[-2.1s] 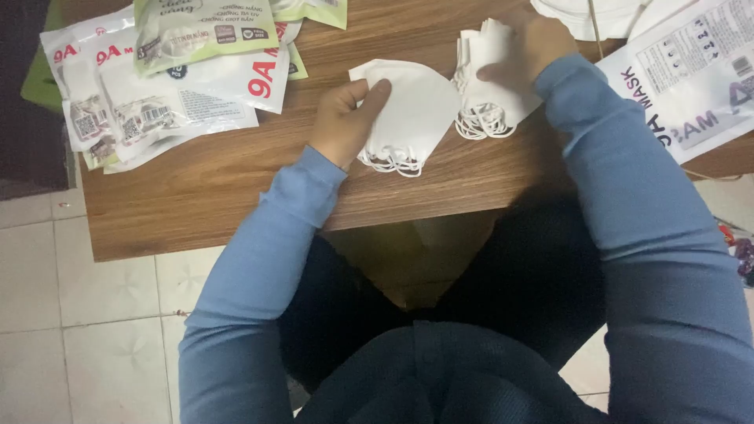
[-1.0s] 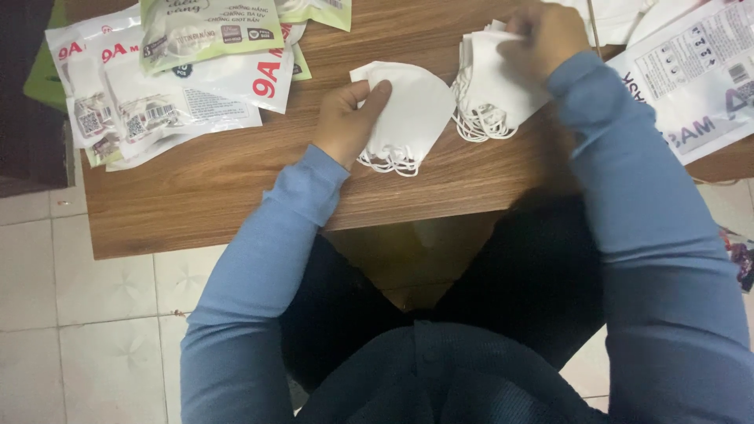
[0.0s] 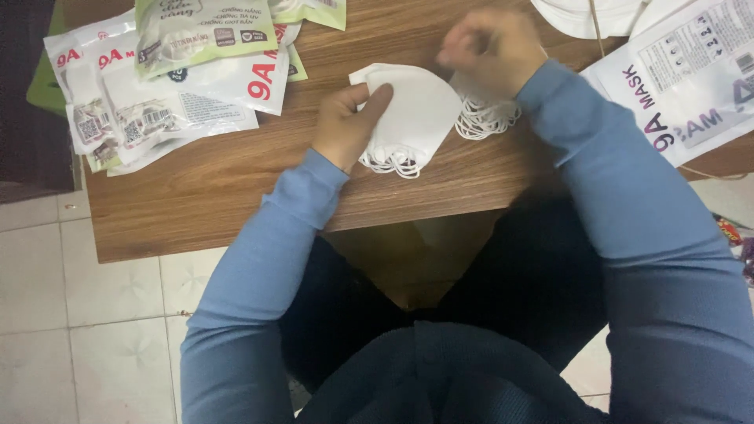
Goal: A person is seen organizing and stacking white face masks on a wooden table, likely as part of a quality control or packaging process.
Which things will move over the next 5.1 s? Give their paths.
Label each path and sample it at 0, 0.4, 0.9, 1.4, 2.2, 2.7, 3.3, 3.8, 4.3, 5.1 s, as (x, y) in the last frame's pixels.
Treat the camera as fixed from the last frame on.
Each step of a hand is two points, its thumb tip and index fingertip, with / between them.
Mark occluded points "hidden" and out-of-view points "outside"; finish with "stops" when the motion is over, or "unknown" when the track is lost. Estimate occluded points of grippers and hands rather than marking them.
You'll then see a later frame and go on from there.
folded white face mask: hidden (502, 67) (504, 66) (502, 46) (429, 118) hidden hidden hidden hidden hidden
folded white face mask: hidden hidden hidden hidden hidden (499, 67) (498, 69) (443, 100) (445, 112) hidden
right hand: (439, 55)/(449, 51) (501, 67)/(499, 17) (496, 73)/(521, 14) (512, 14)/outside (418, 90)/(419, 85) (488, 68)/(497, 20) (486, 64)/(504, 36) (428, 104)/(440, 57) (428, 89)/(434, 84) (477, 60)/(492, 41)

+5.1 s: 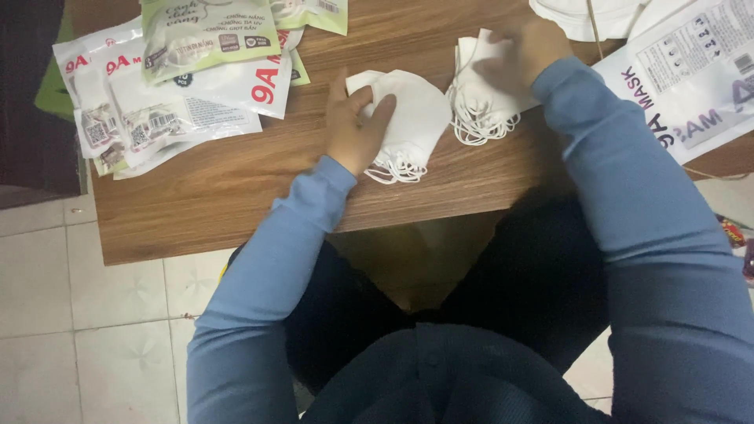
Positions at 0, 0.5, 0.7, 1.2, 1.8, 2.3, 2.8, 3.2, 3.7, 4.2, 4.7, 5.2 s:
stack of white face masks: (402, 122) (394, 110) (393, 103) (389, 110) (387, 112) (387, 125) (380, 105) (308, 71) (312, 73) (374, 109) (366, 112) (380, 111)
folded white face mask: hidden (498, 78) (499, 77) (498, 70) (498, 54) (436, 138) hidden hidden hidden hidden hidden hidden
folded white face mask: hidden hidden hidden hidden hidden hidden hidden (377, 126) (446, 92) (499, 55) (429, 93) (401, 101)
left hand: (391, 98)/(392, 99) (375, 84)/(380, 97) (366, 76)/(364, 61) (354, 88)/(319, 30) (365, 92)/(372, 68) (407, 97)/(414, 94) (358, 68)/(365, 73) (254, 39)/(269, 59) (263, 45)/(275, 38) (346, 74)/(360, 83) (344, 74)/(356, 84) (344, 68)/(369, 68)
right hand: (478, 63)/(492, 43) (476, 78)/(500, 39) (477, 82)/(501, 41) (478, 82)/(503, 27) (480, 58)/(502, 15) (403, 138)/(419, 99) (415, 55)/(419, 73) (370, 119)/(391, 64) (446, 94)/(451, 69) (513, 34)/(519, 13) (441, 68)/(442, 62) (413, 76)/(417, 73)

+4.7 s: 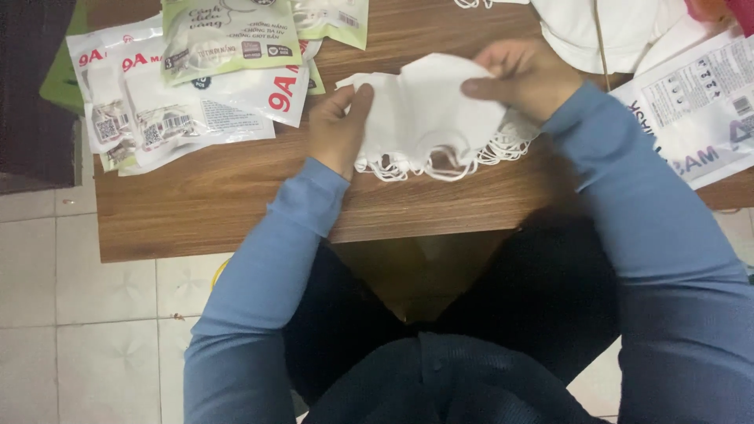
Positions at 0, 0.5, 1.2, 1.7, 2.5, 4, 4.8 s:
stack of white face masks: (386, 125) (401, 125) (408, 121) (394, 133) (409, 126) (405, 109) (416, 141)
folded white face mask: (450, 111) (422, 117) (417, 117) (431, 82) hidden hidden hidden
left hand: (368, 86)/(379, 97) (370, 80)/(394, 82) (374, 87)/(393, 88) (368, 84)/(385, 87) (384, 94)/(391, 90) (349, 69)/(360, 82) (391, 88)/(371, 60)
right hand: (464, 87)/(466, 81) (436, 93)/(440, 90) (431, 92)/(438, 62) (478, 43)/(483, 36) (487, 53)/(489, 49) (411, 128)/(410, 97) (430, 156)/(422, 136)

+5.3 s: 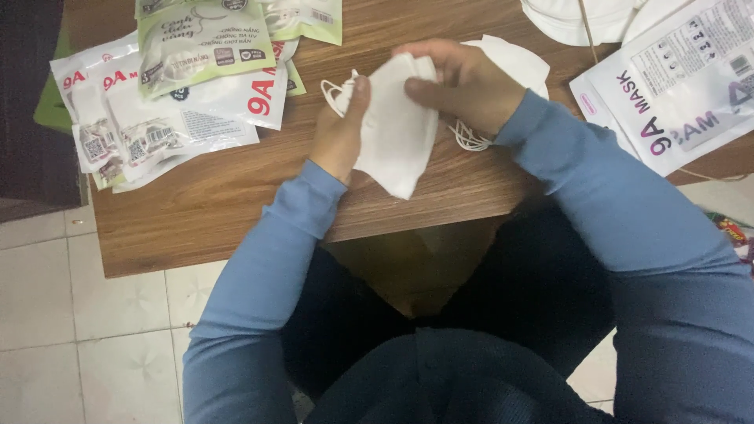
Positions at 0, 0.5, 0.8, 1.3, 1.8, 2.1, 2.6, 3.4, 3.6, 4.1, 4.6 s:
stack of white face masks: (392, 124) (379, 111) stops
left hand: (363, 81)/(382, 97) (342, 73)/(380, 87) (340, 73)/(377, 85) (344, 70)/(377, 86) (344, 70)/(377, 83) (345, 71)/(381, 88) (342, 71)/(376, 84) stops
right hand: (408, 89)/(395, 56) (403, 105)/(378, 53) (409, 109)/(383, 37) (416, 67)/(399, 84) (408, 75)/(392, 70) (400, 95)/(394, 72) (404, 101)/(396, 34) (401, 97)/(393, 86) (402, 91)/(400, 86) (401, 106)/(390, 38) (400, 89)/(391, 73)

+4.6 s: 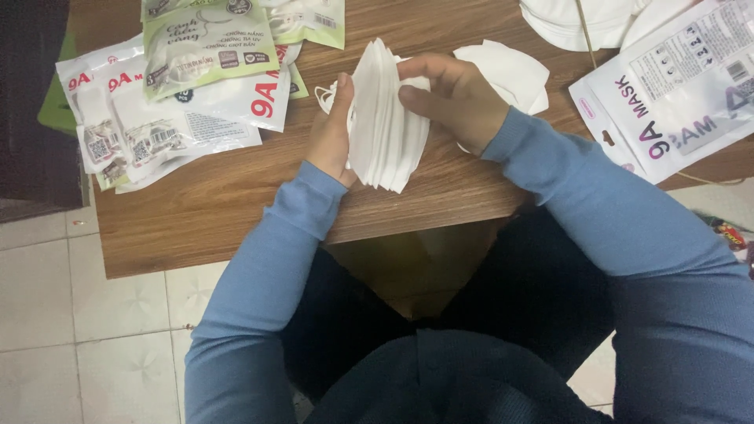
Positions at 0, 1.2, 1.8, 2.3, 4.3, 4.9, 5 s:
stack of white face masks: (386, 117) (388, 117) (388, 117) (389, 120) (219, 74) (195, 72) (226, 88)
mask pouch with purple 9A MASK lettering: (668, 95) (668, 95) (668, 95) (668, 95) (691, 103) (362, 103) (348, 117)
left hand: (344, 76)/(378, 90) (348, 75)/(375, 95) (347, 74)/(373, 94) (354, 78)/(371, 103) (231, 95)/(204, 74) (210, 100)/(171, 86) (249, 110)/(217, 97)
right hand: (402, 93)/(394, 78) (408, 86)/(394, 89) (408, 96)/(392, 51) (409, 84)/(408, 30) (748, 41)/(753, 56) (358, 39)/(368, 28) (355, 32)/(355, 8)

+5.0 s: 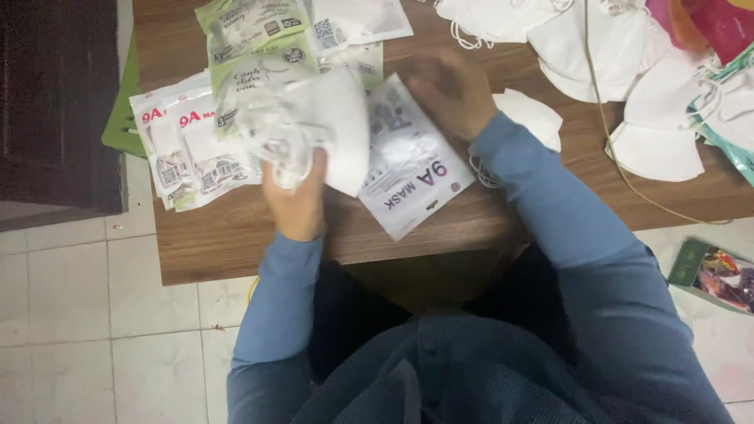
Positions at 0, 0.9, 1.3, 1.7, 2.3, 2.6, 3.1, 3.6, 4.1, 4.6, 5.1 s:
stack of white face masks: (302, 130) (538, 103) (427, 177) (432, 182) (430, 183) (434, 187) (413, 194) (424, 184) (234, 82) (269, 72) (269, 72)
mask pouch with purple 9A MASK lettering: (406, 159) (407, 156) (379, 186) (375, 186) (376, 199) (394, 181) (424, 199) (428, 195) (242, 91) (272, 77) (272, 77)
left hand: (320, 149)/(293, 137) (432, 208)/(430, 191) (423, 197)/(414, 178) (405, 178)/(405, 187) (421, 190)/(417, 205) (435, 201)/(427, 211) (472, 240)/(459, 243) (405, 191)/(395, 175) (223, 99)/(182, 94) (280, 92)/(222, 73) (384, 124)/(383, 113)
right hand: (412, 84)/(412, 62) (517, 102)/(540, 79) (424, 182)/(426, 157) (436, 180)/(442, 163) (423, 191)/(423, 171) (426, 184)/(428, 179) (434, 192)/(432, 191) (457, 180)/(445, 173) (667, 85)/(667, 79) (643, 104)/(725, 70) (638, 102)/(659, 88)

